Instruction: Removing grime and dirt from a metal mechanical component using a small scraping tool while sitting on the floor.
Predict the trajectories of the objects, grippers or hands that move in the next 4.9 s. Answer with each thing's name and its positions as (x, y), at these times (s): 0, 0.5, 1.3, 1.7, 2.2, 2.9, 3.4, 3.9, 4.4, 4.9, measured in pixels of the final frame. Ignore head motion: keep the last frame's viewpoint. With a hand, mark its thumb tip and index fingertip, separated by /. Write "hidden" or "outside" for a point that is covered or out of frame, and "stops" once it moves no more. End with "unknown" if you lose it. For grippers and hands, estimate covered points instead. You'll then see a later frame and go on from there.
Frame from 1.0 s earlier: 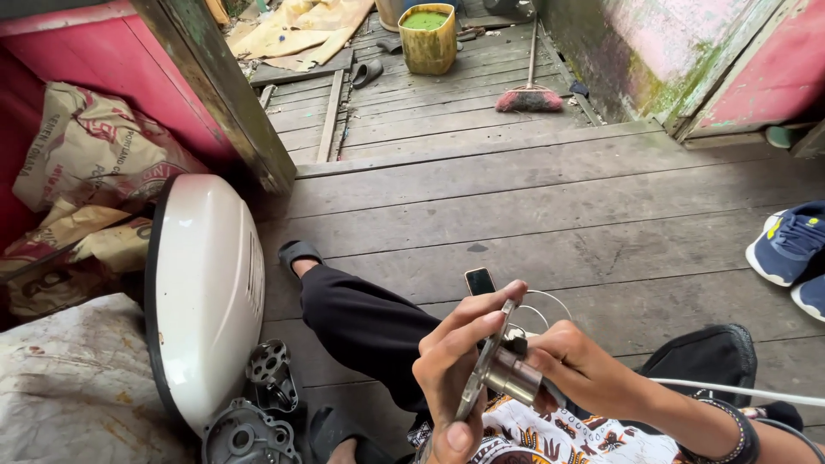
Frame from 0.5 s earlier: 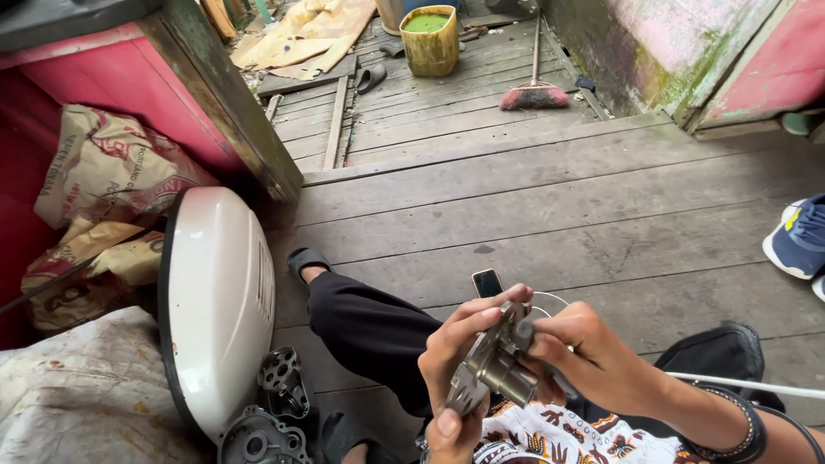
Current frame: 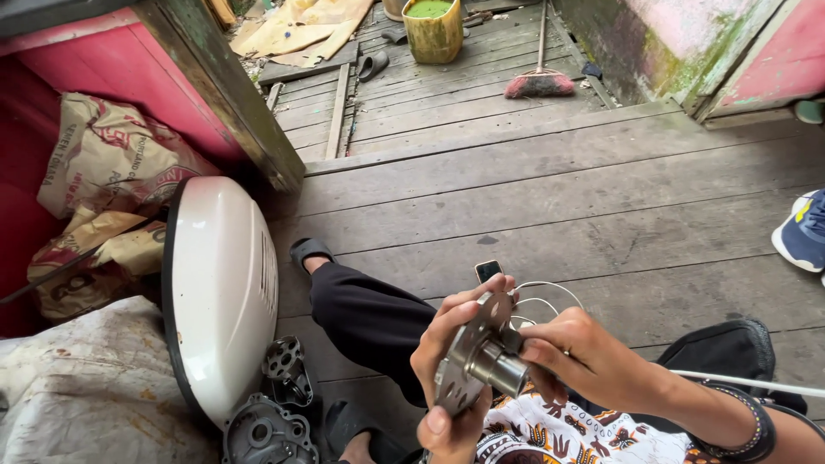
round perforated metal plate with central shaft: (480, 352) (488, 373) (481, 369) (489, 367) (486, 368) (492, 375) (490, 372) (488, 370) (489, 364) (470, 355)
small black-handled scraping brush: (534, 356) (540, 348) (537, 356) (550, 329) (545, 343) (549, 341) (551, 330) (539, 352) (540, 348) (544, 326)
left hand: (448, 412)/(486, 305) (460, 439)/(494, 327) (461, 416)/(483, 329) (457, 442)/(496, 327) (475, 410)/(492, 328) (459, 449)/(501, 338) (467, 435)/(501, 334) (457, 445)/(497, 332) (456, 433)/(503, 319) (429, 396)/(474, 292)
right hand: (524, 344)/(545, 381) (530, 342)/(557, 384) (530, 344)/(549, 374) (542, 328)/(565, 360) (538, 337)/(562, 370) (541, 340)/(560, 373) (544, 330)/(564, 364) (531, 344)/(555, 369) (533, 344)/(552, 364) (531, 331)/(550, 351)

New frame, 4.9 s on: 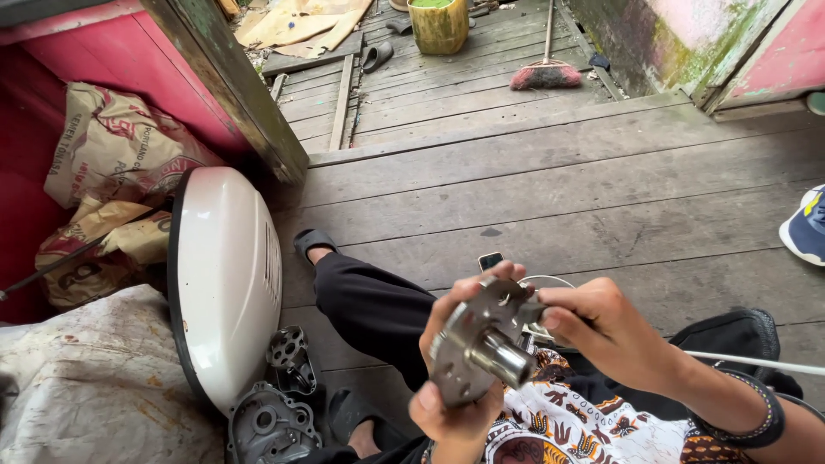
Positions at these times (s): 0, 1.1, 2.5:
round perforated metal plate with central shaft: (477, 343) (453, 313) (471, 319)
small black-handled scraping brush: (552, 316) (560, 311) (547, 352)
left hand: (435, 383)/(482, 280) (420, 333)/(457, 233) (422, 323)/(451, 262)
right hand: (539, 320)/(557, 341) (526, 351)/(531, 338) (518, 374)/(530, 363)

